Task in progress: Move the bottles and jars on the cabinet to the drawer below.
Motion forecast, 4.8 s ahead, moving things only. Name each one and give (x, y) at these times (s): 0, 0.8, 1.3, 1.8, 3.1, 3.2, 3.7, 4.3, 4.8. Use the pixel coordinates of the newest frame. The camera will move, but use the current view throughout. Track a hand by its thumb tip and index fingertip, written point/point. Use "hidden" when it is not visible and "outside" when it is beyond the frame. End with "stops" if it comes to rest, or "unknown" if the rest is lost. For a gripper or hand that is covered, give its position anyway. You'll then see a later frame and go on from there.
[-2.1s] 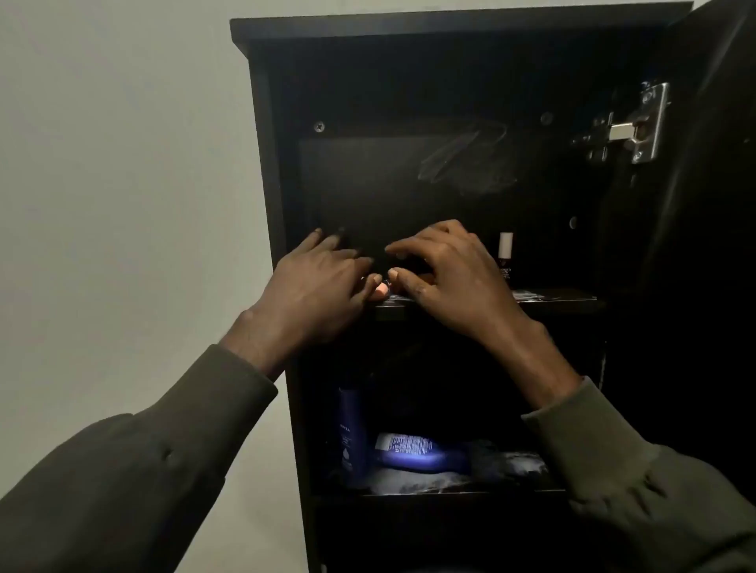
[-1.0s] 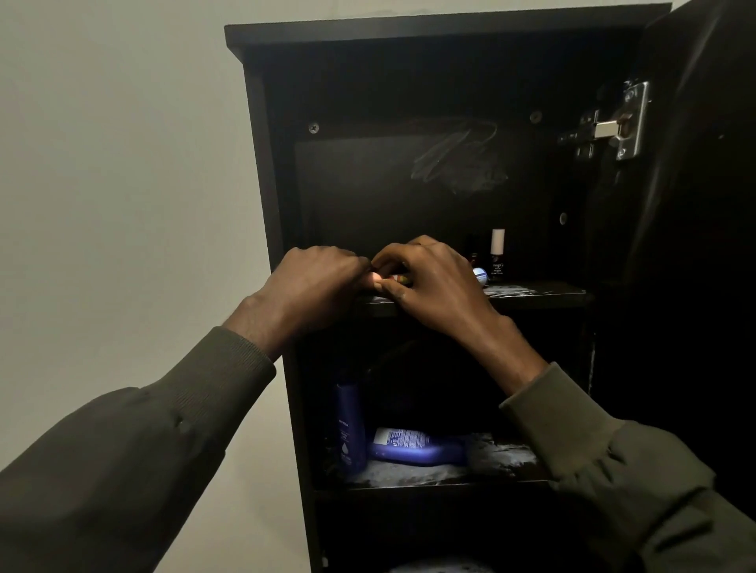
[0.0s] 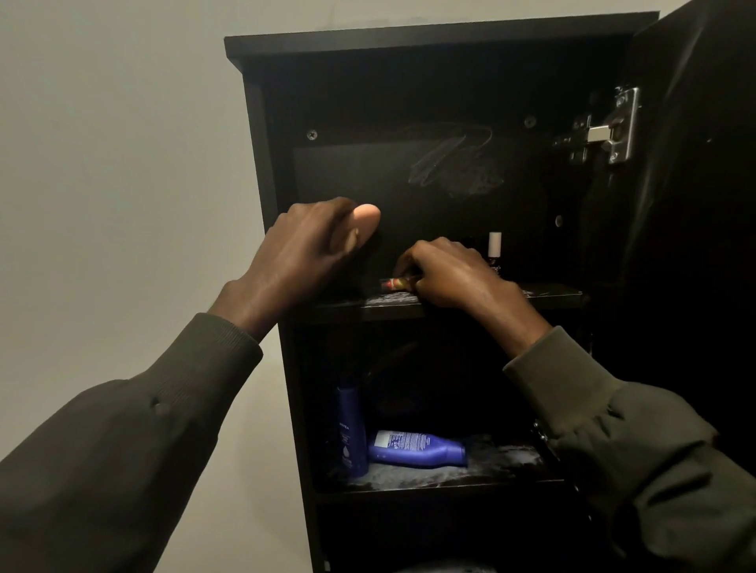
peach cosmetic bottle: (359, 225) (359, 219) (369, 231) (370, 271) outside outside outside outside outside
lip balm with orange cap: (397, 285) (404, 250) (404, 246) (411, 272) outside outside outside outside outside
left hand: (358, 229)/(357, 207) (361, 222)/(353, 194) (365, 226)/(367, 202) (379, 300)/(376, 230) outside outside outside outside outside
right hand: (406, 279)/(394, 270) (403, 252)/(399, 227) (400, 238)/(404, 211) (406, 270)/(404, 242) outside outside outside outside outside

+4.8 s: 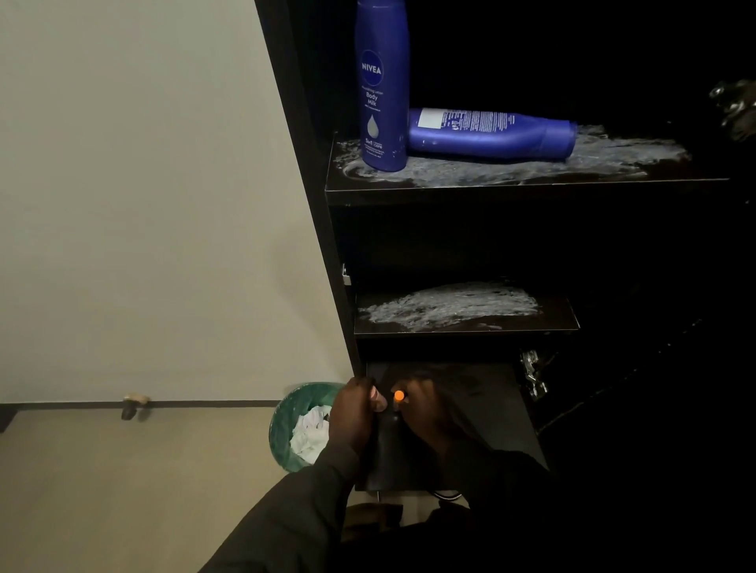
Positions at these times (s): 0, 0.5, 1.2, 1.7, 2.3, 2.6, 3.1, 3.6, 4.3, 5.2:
peach cosmetic bottle: (377, 399) (381, 393) (377, 398) (376, 397) (372, 411) (371, 406) (375, 394) (378, 397) (381, 398) (386, 416)
lip balm with orange cap: (399, 398) (400, 399) (399, 399) (400, 400) (396, 400) (398, 400) (397, 401) (395, 399) (398, 400) (406, 413)
left hand: (378, 405)/(377, 401) (390, 404)/(384, 384) (380, 407)/(384, 403) (383, 406)/(376, 398) (362, 392)/(349, 406) (365, 412)/(364, 416) (374, 411)/(368, 390) (387, 412)/(382, 399) (398, 404)/(393, 395) (407, 378)/(407, 364)
right hand: (399, 404)/(398, 406) (398, 404)/(404, 411) (400, 391)/(402, 399) (403, 396)/(400, 402) (400, 407)/(398, 404) (403, 400)/(400, 397) (398, 393)/(397, 391) (394, 401)/(398, 406) (398, 404)/(397, 403) (423, 369)/(412, 349)

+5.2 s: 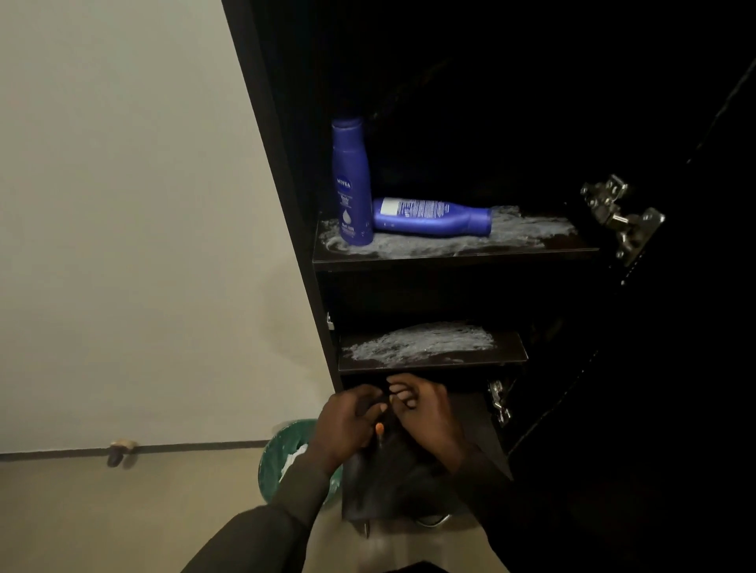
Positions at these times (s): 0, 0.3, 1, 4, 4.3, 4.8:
blue Nivea lotion bottle: (352, 183) (352, 183) (353, 168) (363, 448) (363, 457) (364, 482)
left hand: (383, 406)/(383, 394) (376, 292)/(383, 293) (360, 175)/(339, 143) (373, 460)/(367, 433) (372, 403)/(375, 402) (389, 207)/(387, 185)
right hand: (397, 398)/(388, 381) (415, 289)/(412, 272) (375, 201)/(367, 155) (381, 439)/(371, 414) (382, 385)/(376, 359) (432, 219)/(424, 193)

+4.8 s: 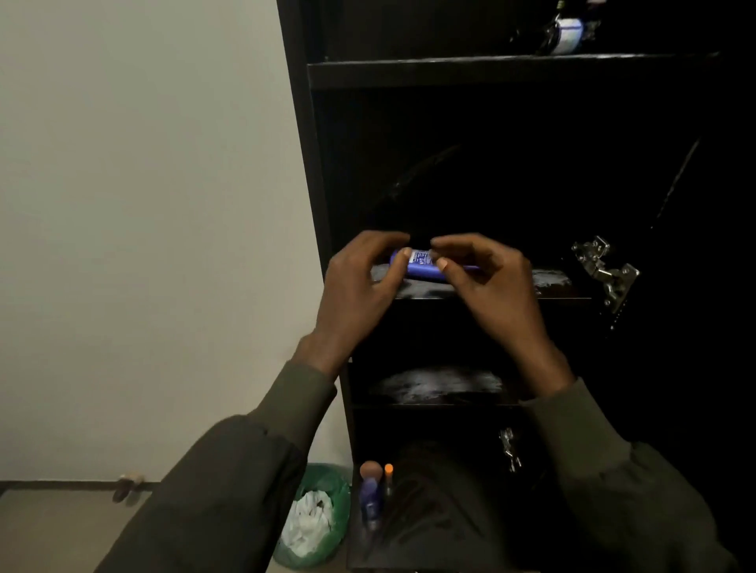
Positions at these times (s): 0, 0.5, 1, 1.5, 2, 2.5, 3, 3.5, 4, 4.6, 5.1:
blue Nivea lotion bottle: (426, 266) (448, 261) (438, 262) (399, 423) (405, 472) (401, 482) (397, 484) stops
left hand: (406, 254)/(405, 237) (436, 278)/(434, 240) (449, 290)/(442, 252) (414, 449)/(409, 423) (401, 479)/(401, 461) (388, 469)/(398, 473) (385, 472)/(392, 467) (390, 466)/(395, 468) (388, 424)/(397, 416) (414, 172)/(428, 179) (536, 2)/outside
right hand: (441, 265)/(435, 244) (459, 274)/(460, 242) (441, 255)/(455, 222) (407, 432)/(402, 401) (411, 481)/(406, 463) (405, 479)/(402, 461) (403, 485)/(398, 467) (399, 482)/(397, 480) (416, 438)/(399, 415) (487, 203)/(490, 167) (567, 28)/outside

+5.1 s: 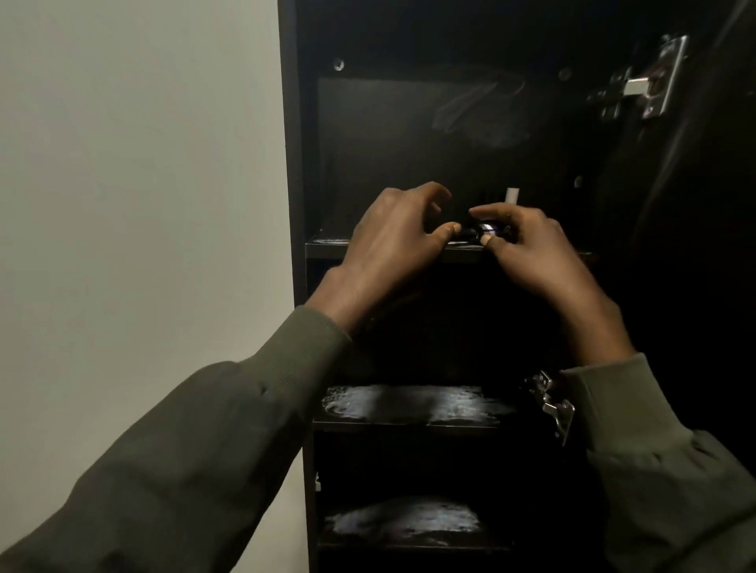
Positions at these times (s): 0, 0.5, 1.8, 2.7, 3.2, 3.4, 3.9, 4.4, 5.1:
small dark bottle with white label: (483, 232) (483, 234) (426, 358) outside outside outside outside outside outside
left hand: (459, 224)/(451, 192) (460, 237)/(460, 223) (437, 313)/(436, 281) outside outside outside outside outside outside
right hand: (484, 235)/(470, 204) (476, 239)/(459, 219) (423, 340)/(428, 314) outside outside outside outside outside outside

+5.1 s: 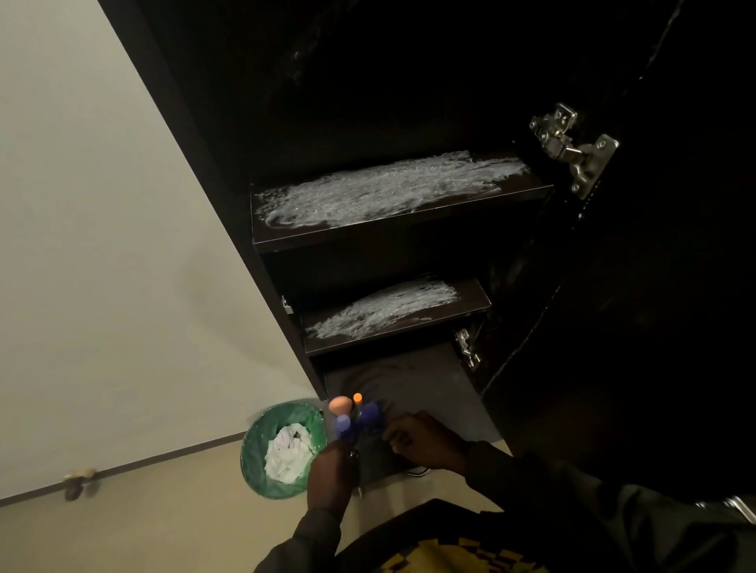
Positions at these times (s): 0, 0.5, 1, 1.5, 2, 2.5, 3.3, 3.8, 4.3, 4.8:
small dark bottle with white label: (353, 457) (355, 465) (358, 476) (358, 476) (358, 476) (358, 476) (358, 476) (358, 476) (358, 476) hidden
dark red nail polish with black cap: outside outside outside outside outside outside outside (368, 247) (364, 370) (370, 437)
nail polish with white cap: outside outside outside outside outside outside outside (391, 214) (375, 362) (381, 427)
left hand: (357, 457)/(356, 455) (356, 440)/(354, 462) (356, 338)/(353, 367) (377, 42)/(393, 104) unknown
right hand: (399, 438)/(390, 433) (388, 435)/(382, 434) (379, 368)/(370, 356) (443, 127)/(426, 91) outside outside unknown

